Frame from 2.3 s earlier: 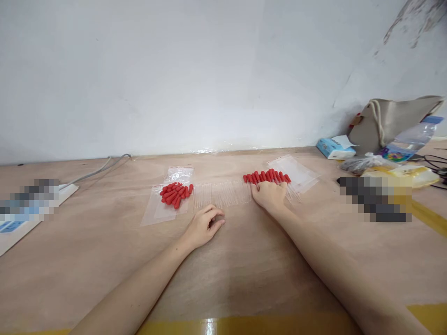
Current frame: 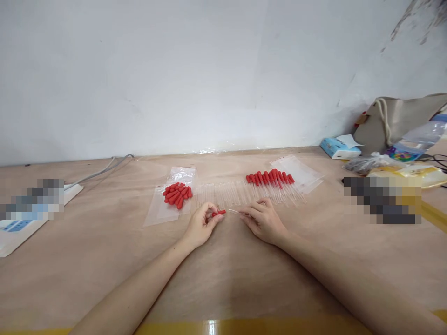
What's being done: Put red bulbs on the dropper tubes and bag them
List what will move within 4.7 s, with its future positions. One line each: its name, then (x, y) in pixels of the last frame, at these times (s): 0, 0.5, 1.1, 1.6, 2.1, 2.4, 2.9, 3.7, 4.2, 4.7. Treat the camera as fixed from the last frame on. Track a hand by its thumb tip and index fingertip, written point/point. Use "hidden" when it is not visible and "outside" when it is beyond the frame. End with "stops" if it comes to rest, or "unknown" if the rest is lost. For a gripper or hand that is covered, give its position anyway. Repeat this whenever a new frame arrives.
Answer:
red rubber bulb: (219, 213) (221, 215) (222, 222) (231, 204) (253, 179) (250, 179) stops
clear dropper tube: (237, 212) (235, 216) (233, 221) (243, 209) (257, 186) (253, 188) hidden hidden hidden hidden
clear dropper tube: hidden hidden hidden hidden hidden hidden hidden (252, 188) (251, 201) (251, 199)
left hand: (222, 216)/(217, 214) (225, 218)/(227, 215) (228, 225)/(230, 225) (221, 218)/(222, 206) (222, 221)/(224, 218) (221, 221)/(223, 218) (221, 221)/(223, 219) (204, 203)/(202, 203) (192, 192)/(190, 188) (191, 192)/(191, 191)
right hand: (245, 215)/(239, 212) (242, 219)/(237, 219) (240, 220)/(235, 222) (248, 208)/(247, 211) (254, 185)/(257, 192) (254, 188)/(257, 195) (250, 186)/(255, 192) (254, 189)/(255, 192) (259, 204)/(261, 207) (261, 203)/(261, 205)

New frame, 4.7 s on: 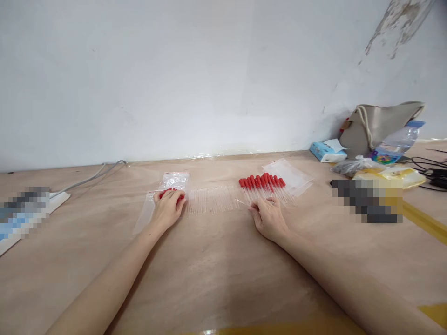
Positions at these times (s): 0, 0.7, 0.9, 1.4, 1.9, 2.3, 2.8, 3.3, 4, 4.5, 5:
red rubber bulb: (179, 196) (216, 222) (216, 222) (219, 231) (220, 229) (258, 175) (253, 181) hidden hidden hidden hidden
clear dropper tube: (244, 204) (231, 219) (231, 221) (230, 229) (229, 228) (263, 185) (257, 190) hidden hidden hidden hidden
clear dropper tube: hidden hidden hidden hidden hidden hidden hidden hidden (246, 203) (243, 208) (240, 210)
left hand: (183, 199)/(184, 197) (222, 224)/(223, 223) (221, 224)/(224, 223) (225, 232)/(225, 235) (223, 230)/(226, 229) (221, 228)/(223, 225) (221, 229)/(224, 226) (222, 230)/(224, 228) (175, 209)/(174, 207) (188, 215)/(189, 215) (200, 215)/(199, 214)
right hand: (253, 207)/(253, 210) (242, 222)/(233, 219) (241, 224)/(231, 221) (240, 226)/(233, 228) (237, 229)/(234, 231) (264, 189)/(261, 192) (259, 189)/(258, 190) (234, 195)/(239, 198) (251, 208)/(255, 212) (249, 213)/(251, 215) (247, 215)/(244, 214)

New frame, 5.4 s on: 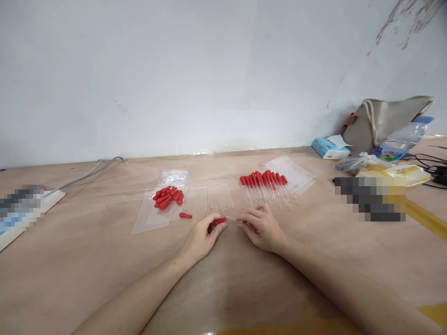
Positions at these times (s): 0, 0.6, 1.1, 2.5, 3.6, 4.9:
red rubber bulb: (219, 221) (221, 228) (229, 207) hidden hidden hidden
clear dropper tube: (235, 220) (233, 226) (241, 213) hidden hidden hidden
red rubber bulb: (185, 215) (185, 215) (185, 215) (217, 226) (218, 229) (238, 183)
clear dropper tube: hidden hidden hidden (232, 187) (230, 227) (242, 192)
left hand: (225, 223)/(225, 222) (227, 230)/(230, 231) (214, 224)/(216, 212) (221, 225)/(224, 221) (224, 231)/(225, 233) (220, 228)/(223, 228)
right hand: (242, 225)/(237, 222) (241, 226)/(234, 227) (247, 214)/(245, 216) (237, 188)/(240, 190) (236, 226)/(231, 227) (246, 187)/(249, 192)

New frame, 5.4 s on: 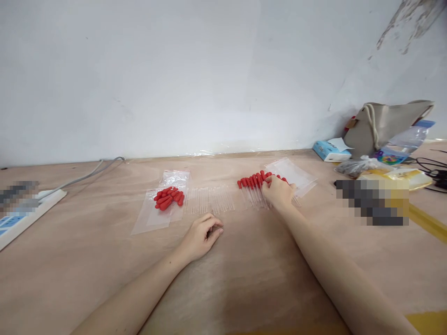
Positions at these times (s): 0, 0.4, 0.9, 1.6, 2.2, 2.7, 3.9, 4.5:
red rubber bulb: hidden hidden (159, 196) (165, 198) (215, 227) (216, 223) (223, 214) (239, 182)
clear dropper tube: hidden hidden hidden (247, 195) (239, 216) (232, 222) (236, 219) (243, 191)
left hand: (221, 229)/(223, 230) (211, 216)/(210, 217) (169, 195)/(166, 196) (175, 193)/(174, 194) (221, 229)/(222, 224) (222, 225)/(225, 221) (218, 226)/(217, 210) (216, 227)/(218, 221)
right hand: (267, 183)/(266, 183) (260, 183)/(262, 186) (232, 196)/(235, 199) (252, 202)/(253, 205) (249, 220)/(245, 219) (242, 226)/(240, 226) (242, 217)/(245, 223) (245, 191)/(249, 200)

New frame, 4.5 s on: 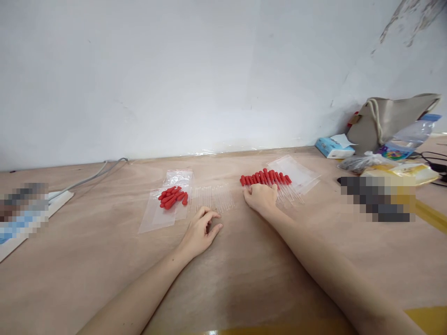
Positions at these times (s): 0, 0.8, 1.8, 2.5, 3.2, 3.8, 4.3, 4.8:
red rubber bulb: (184, 200) (184, 200) (220, 215) (224, 219) (225, 223) (224, 225) (241, 177) (237, 183)
clear dropper tube: hidden hidden (246, 208) (237, 220) (235, 222) (234, 223) (247, 186) (241, 193)
left hand: (220, 225)/(222, 219) (220, 225)/(223, 222) (214, 217)/(220, 208) (226, 221)/(227, 219) (230, 225)/(229, 226) (230, 226)/(230, 226) (224, 224)/(227, 218) (224, 224)/(226, 223)
right hand: (248, 189)/(252, 197) (233, 191)/(235, 195) (255, 212)/(249, 211) (248, 223)/(245, 223) (245, 220)/(241, 223) (239, 223)/(240, 225) (250, 188)/(253, 197) (246, 188)/(252, 198)

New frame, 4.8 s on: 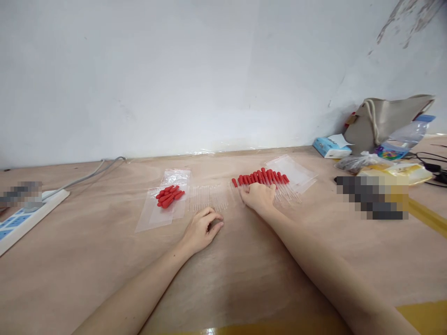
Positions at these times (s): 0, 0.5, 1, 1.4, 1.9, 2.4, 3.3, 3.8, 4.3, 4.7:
red rubber bulb: hidden hidden hidden (161, 194) (222, 217) (225, 219) (225, 222) (221, 222) (237, 179) (238, 180)
clear dropper tube: hidden hidden (240, 188) (248, 199) (244, 207) (239, 214) (236, 221) (233, 222) (241, 188) (241, 189)
left hand: (221, 223)/(224, 222) (214, 213)/(211, 215) (171, 190)/(165, 187) (168, 189)/(165, 189) (215, 218)/(218, 215) (226, 220)/(229, 219) (229, 224)/(230, 225) (228, 224)/(230, 224) (219, 220)/(222, 211) (217, 217)/(218, 210)
right hand: (244, 187)/(250, 197) (234, 191)/(238, 194) (245, 194)/(249, 197) (254, 206)/(251, 203) (256, 210)/(252, 210) (250, 216)/(248, 216) (245, 219)/(242, 222) (241, 223)/(240, 225) (243, 188)/(246, 196) (241, 188)/(246, 196)

